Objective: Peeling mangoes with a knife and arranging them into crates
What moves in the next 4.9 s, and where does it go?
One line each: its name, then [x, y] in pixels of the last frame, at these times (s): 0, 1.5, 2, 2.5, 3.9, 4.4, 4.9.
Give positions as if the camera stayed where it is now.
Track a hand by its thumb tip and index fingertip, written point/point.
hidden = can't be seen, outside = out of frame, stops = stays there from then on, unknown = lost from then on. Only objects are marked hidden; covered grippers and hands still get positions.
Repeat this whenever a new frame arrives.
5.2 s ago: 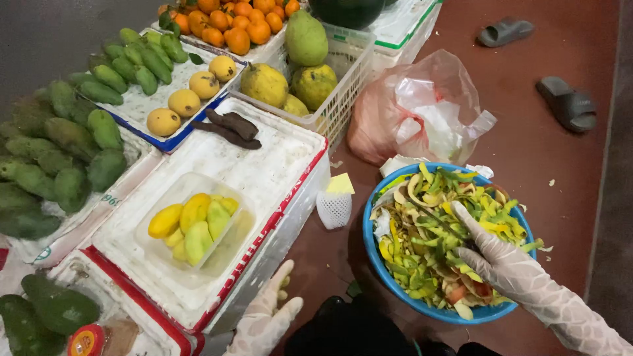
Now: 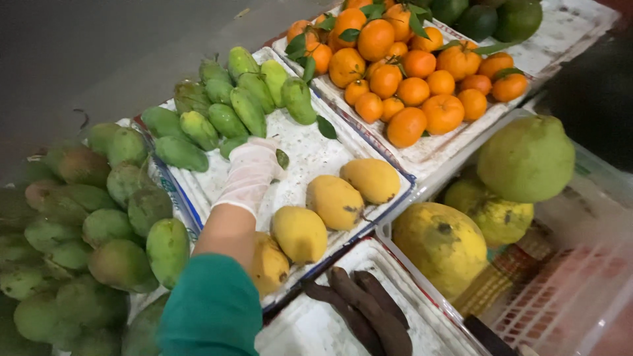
green mango with yellow flesh: [275, 158] outside outside outside outside outside outside
small green mango: [235, 147] outside outside outside stops
left hand: [281, 174]/[276, 143] outside outside outside outside outside outside

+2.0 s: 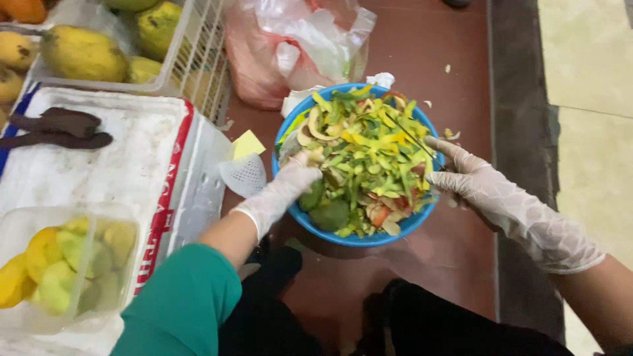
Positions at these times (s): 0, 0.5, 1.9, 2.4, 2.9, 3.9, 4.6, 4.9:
dark-bladed knife: [415, 144] [403, 166] [355, 145] [365, 140] [368, 147] [360, 154] [366, 157] [365, 158]
green mango with yellow flesh: [332, 214] [334, 208] [345, 130] [352, 136] [349, 143] [356, 142] [344, 133] [347, 137]
small green mango: [311, 195] [308, 177] stops
left hand: [324, 177]/[324, 166] [345, 222]/[343, 192] [316, 110]/[331, 117] [325, 109]/[344, 115] [333, 103]/[349, 118] [335, 116]/[355, 124] [341, 99]/[354, 111] [348, 97]/[361, 116]
right hand: [421, 180]/[424, 143] [405, 167]/[398, 149] [342, 158]/[360, 99] [353, 151]/[368, 106] [361, 162]/[363, 124] [364, 172]/[369, 125] [360, 178]/[363, 124] [360, 176]/[361, 126]

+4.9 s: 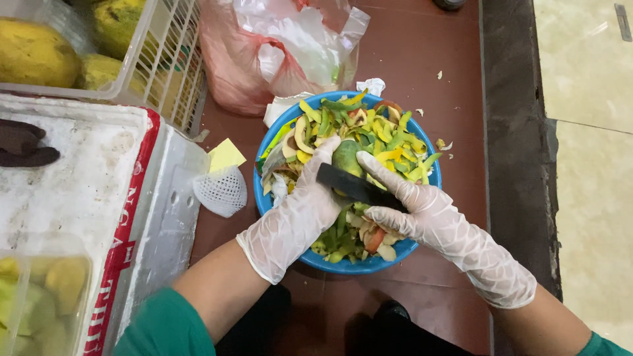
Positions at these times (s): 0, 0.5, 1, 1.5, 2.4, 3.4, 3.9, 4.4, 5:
dark-bladed knife: [368, 192] [365, 181] [372, 170] [370, 157] [382, 147] [366, 171] [364, 165] [367, 139] [367, 151]
green mango with yellow flesh: [347, 168] [354, 165] [350, 147] [363, 159] [360, 164] [337, 139] [337, 139] [361, 152] [355, 142]
left hand: [348, 121]/[363, 142] [341, 125]/[356, 140] [344, 113]/[360, 126] [367, 111]/[385, 122] [359, 127]/[361, 123] [327, 98]/[350, 102] [315, 106]/[337, 111] [357, 108]/[367, 110] [345, 114]/[366, 105]
right hand: [362, 213]/[363, 154] [361, 200]/[367, 143] [360, 189]/[369, 127] [360, 176]/[372, 116] [363, 167]/[370, 117] [359, 189]/[370, 129] [363, 184]/[374, 123] [357, 163]/[367, 108] [359, 168]/[371, 116]

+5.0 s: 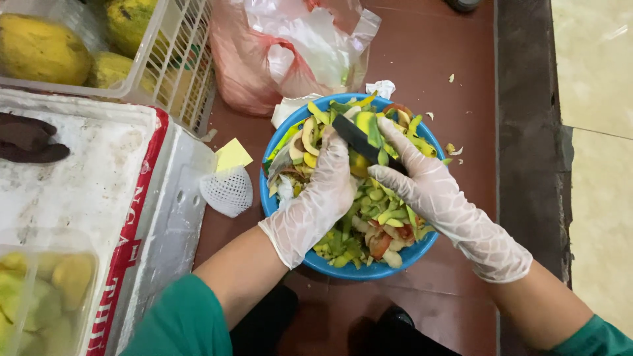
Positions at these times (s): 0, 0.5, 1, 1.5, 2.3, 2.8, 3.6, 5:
dark-bladed knife: [376, 153] [374, 142] [377, 142] [379, 138] [405, 166] [373, 188] [367, 174] [380, 157]
green mango with yellow flesh: [364, 144] [371, 144] [371, 154] [373, 162] [375, 172] [346, 153] [361, 165] [364, 157]
left hand: [354, 116]/[376, 107] [359, 120]/[347, 103] [368, 114]/[361, 106] [362, 136]/[362, 124] [365, 146]/[380, 137] [335, 121]/[343, 131] [345, 133]/[361, 134] [363, 142]/[363, 132]
right hand: [367, 171]/[380, 118] [359, 163]/[375, 111] [367, 163]/[380, 110] [368, 167]/[377, 120] [406, 145]/[391, 127] [373, 211]/[383, 150] [368, 195]/[378, 139] [374, 177]/[384, 131]

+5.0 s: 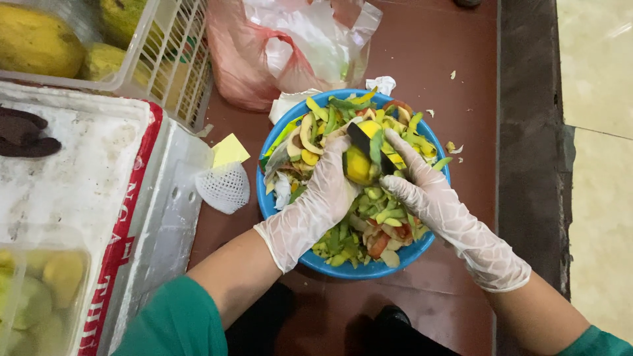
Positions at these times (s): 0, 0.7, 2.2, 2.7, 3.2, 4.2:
dark-bladed knife: [380, 155] [404, 169] [363, 183] [367, 174] [368, 170] [372, 160]
green mango with yellow flesh: [363, 154] [377, 174] [350, 157] [355, 158] stops
left hand: [362, 139]/[362, 129] [370, 150]/[378, 141] [327, 130]/[345, 139] [324, 133]/[343, 139] [290, 175]/[307, 174] [357, 139]/[377, 133]
right hand: [373, 176]/[384, 128] [387, 163]/[388, 127] [360, 207]/[362, 146] [359, 197]/[363, 140] [358, 198]/[362, 146] [370, 191]/[374, 141]

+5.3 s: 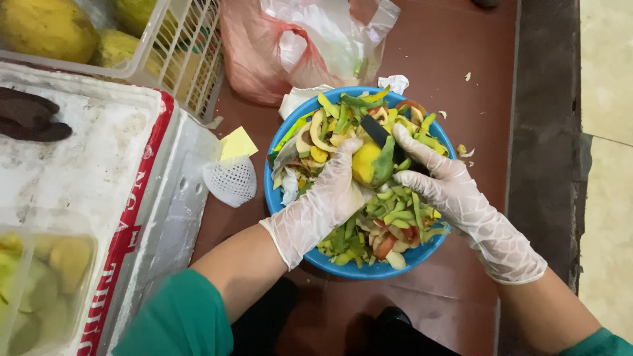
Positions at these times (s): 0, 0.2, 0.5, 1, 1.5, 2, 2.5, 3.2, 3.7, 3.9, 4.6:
dark-bladed knife: [395, 149] [397, 148] [411, 171] [427, 188] [412, 169] [408, 172] [421, 168] [368, 183] [374, 173] stops
green mango with yellow flesh: [372, 161] [373, 161] [375, 162] [377, 170] [371, 168] [368, 170] [352, 152] [357, 157] [363, 157] [365, 156] [362, 160]
left hand: [362, 132]/[376, 137] [368, 134]/[379, 139] [370, 138]/[379, 143] [373, 144]/[383, 150] [369, 143]/[380, 147] [367, 145]/[377, 150] [345, 126]/[359, 135] [349, 133]/[360, 142] [354, 138]/[363, 147] [355, 138]/[365, 147] [359, 137]/[368, 146]
right hand: [390, 179]/[397, 131] [382, 175]/[393, 119] [388, 172]/[394, 127] [410, 166]/[407, 141] [404, 170]/[401, 140] [402, 173]/[400, 145] [406, 170]/[408, 129] [369, 204]/[371, 148] [363, 193]/[368, 145] [380, 191]/[378, 142] [380, 189]/[378, 140]

